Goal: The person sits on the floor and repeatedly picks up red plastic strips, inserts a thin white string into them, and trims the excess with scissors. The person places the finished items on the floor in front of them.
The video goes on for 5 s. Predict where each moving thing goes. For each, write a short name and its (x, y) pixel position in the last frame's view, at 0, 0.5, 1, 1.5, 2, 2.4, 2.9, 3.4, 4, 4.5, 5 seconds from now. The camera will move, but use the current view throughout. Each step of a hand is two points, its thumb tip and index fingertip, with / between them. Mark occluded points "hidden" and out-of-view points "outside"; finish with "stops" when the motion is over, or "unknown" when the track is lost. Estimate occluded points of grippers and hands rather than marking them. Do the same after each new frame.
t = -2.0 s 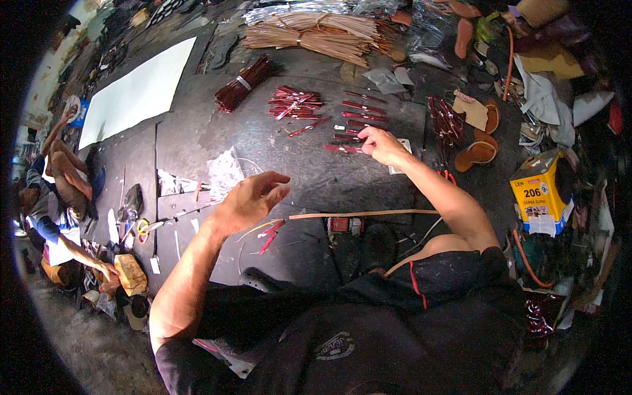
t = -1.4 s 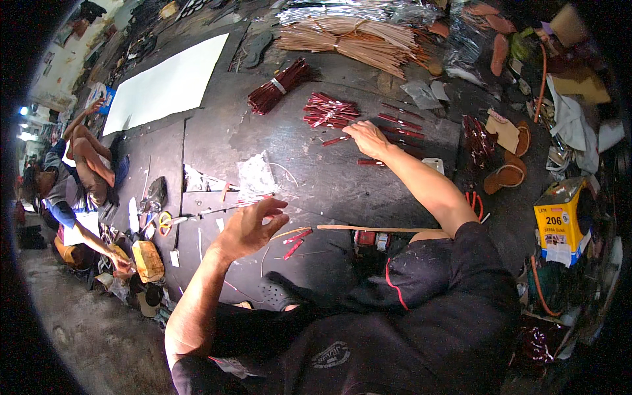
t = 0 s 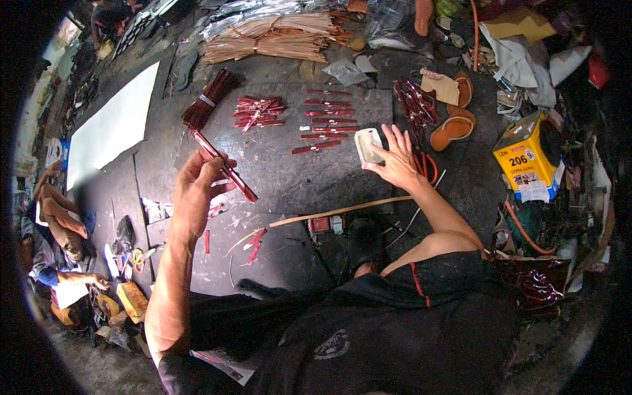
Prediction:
dark red strip with buckle: (225, 167) (226, 195) (227, 218) (245, 213) (255, 207) (260, 207) (262, 198) (267, 176) (316, 161) stops
left hand: (216, 157)/(225, 156) (227, 165)/(246, 171) (235, 179)/(251, 188) (248, 177)/(263, 185) (250, 175)/(265, 183) (254, 176)/(268, 187) (250, 171)/(265, 180) (253, 183)/(257, 180) (256, 212)/(255, 201) (253, 217)/(252, 205) (254, 221)/(254, 207)
right hand: (365, 170)/(374, 146) (342, 150)/(345, 141) (281, 189)/(252, 197) (290, 199)/(262, 204) (295, 205)/(269, 207) (297, 189)/(267, 195) (298, 202)/(275, 206) (302, 183)/(295, 162) (331, 198)/(334, 187) (337, 187)/(346, 178) (334, 203)/(344, 199)

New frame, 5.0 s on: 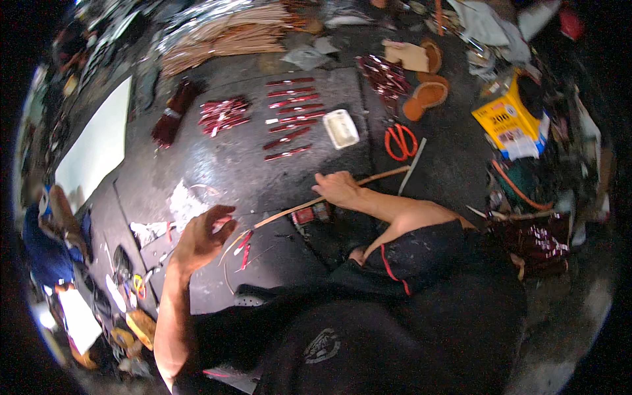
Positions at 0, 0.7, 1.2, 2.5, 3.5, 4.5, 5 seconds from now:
dark red strip with buckle: hidden hidden hidden hidden (202, 166) (199, 165) (194, 184)
left hand: (233, 225)/(231, 210) (228, 230)/(228, 215) (236, 226)/(233, 212) (208, 257)/(201, 242) (191, 164)/(204, 158) (199, 167)/(205, 171) (183, 177)/(191, 172)
right hand: (315, 191)/(325, 185) (430, 171)/(442, 167) (430, 179)/(439, 176) (233, 111)/(224, 111) (222, 171)/(207, 141) (212, 165)/(197, 136) (338, 156)/(345, 130)

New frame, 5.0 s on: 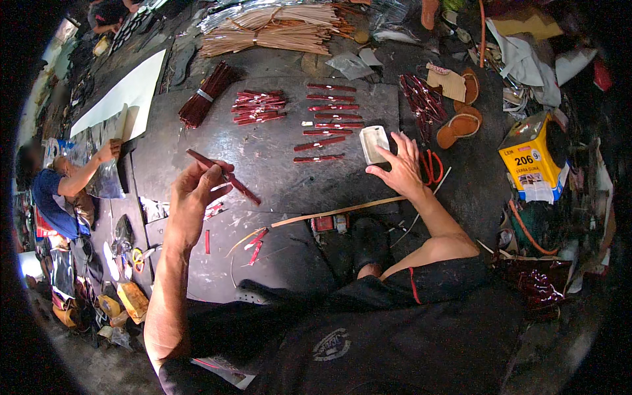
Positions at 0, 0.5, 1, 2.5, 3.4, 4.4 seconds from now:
dark red strip with buckle: (225, 176) (249, 183) (281, 198) (288, 204) (268, 180) (315, 167)
left hand: (215, 166)/(224, 162) (227, 163)/(245, 167) (258, 173)/(278, 182) (270, 175)/(289, 188) (246, 172)/(262, 168) (230, 229)/(229, 219)
right hand: (369, 172)/(379, 147) (368, 165)/(382, 149) (316, 185)/(291, 185) (315, 204)/(292, 210) (304, 199)/(296, 177) (286, 117)/(277, 110)

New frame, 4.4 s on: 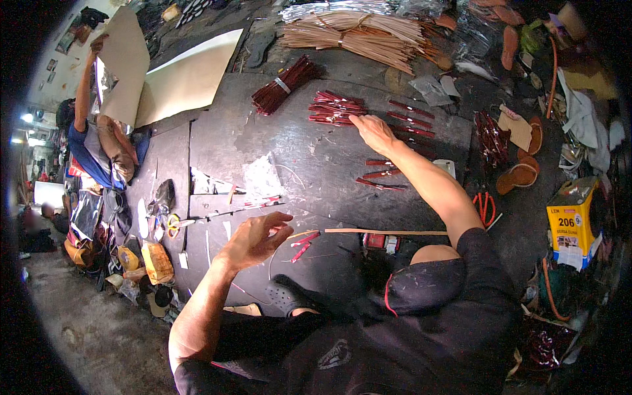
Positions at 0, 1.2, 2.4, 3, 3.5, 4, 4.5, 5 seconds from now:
dark red strip with buckle: hidden (331, 183) (355, 218) (364, 223) (362, 218) (351, 196) (379, 199) (381, 200)
left hand: (290, 228)/(288, 218) (329, 170)/(331, 172) (349, 183)/(358, 196) (360, 189)/(368, 203) (360, 184)/(368, 198) (331, 178)/(346, 180) (334, 224)/(332, 210) (325, 225)/(325, 213)
right hand: (360, 126)/(353, 117) (432, 197)/(445, 178) (381, 224)/(361, 226) (384, 216)/(367, 216) (385, 228)/(367, 230) (379, 226)/(375, 198) (402, 204)/(405, 189) (420, 227)/(425, 222)

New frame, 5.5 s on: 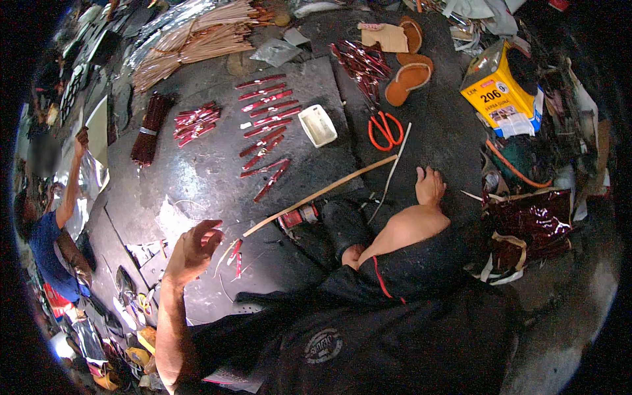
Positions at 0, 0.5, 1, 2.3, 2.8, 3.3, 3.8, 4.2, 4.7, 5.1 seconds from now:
dark red strip with buckle: hidden hidden hidden (238, 84) (99, 222) (110, 282) (101, 291) (105, 282) (107, 278) (109, 276)
long red strap with tan backing: (320, 192) (320, 192) (321, 191) (370, 170) (189, 184) (149, 246) (179, 233) (165, 227) (188, 226) (186, 231)
left hand: (219, 235)/(218, 224) (217, 236)/(213, 224) (216, 239)/(213, 229) (226, 100)/(222, 99) (77, 234)/(84, 227) (102, 294)/(103, 280) (97, 302)/(98, 278) (98, 294)/(97, 274) (96, 297)/(103, 266) (99, 293)/(107, 261)
right hand: (422, 169)/(431, 169) (304, 207)/(303, 199) (260, 229)/(260, 227) (303, 180)/(297, 181) (123, 236)/(131, 242) (98, 282)/(102, 280) (107, 277)/(111, 271) (105, 263)/(107, 258) (114, 258)/(123, 254) (116, 267)/(126, 260)

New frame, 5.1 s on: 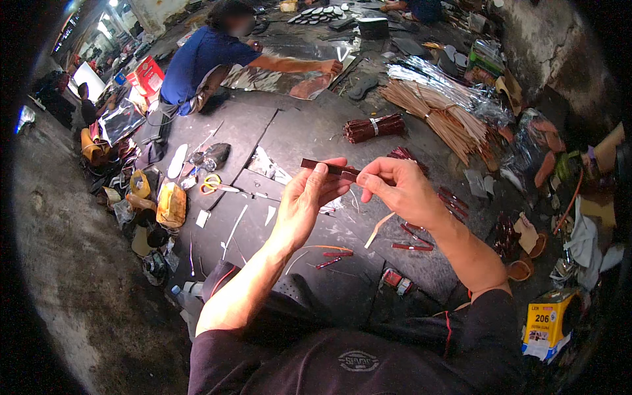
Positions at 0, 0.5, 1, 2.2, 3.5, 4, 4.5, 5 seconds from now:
dark red strip with buckle: (338, 171) (338, 174) (339, 179) (336, 182) (352, 171) (363, 157) (397, 164) (415, 179)
long red strap with tan backing: (385, 218) (380, 220) (377, 222) (384, 224) (329, 183) (353, 198) (377, 221) (403, 199)
left hand: (321, 164)/(340, 162) (323, 166)/(343, 167) (328, 173)/(343, 172) (335, 180)/(338, 175) (354, 176)/(345, 165) (350, 161)/(349, 148) (389, 165)/(392, 157) (404, 180)/(406, 170)
right hand: (364, 180)/(362, 184) (359, 178)/(361, 185) (357, 183)/(358, 190) (366, 185)/(370, 199) (366, 213)/(367, 204) (389, 242)/(392, 213) (475, 278)/(483, 275) (468, 292)/(480, 289)

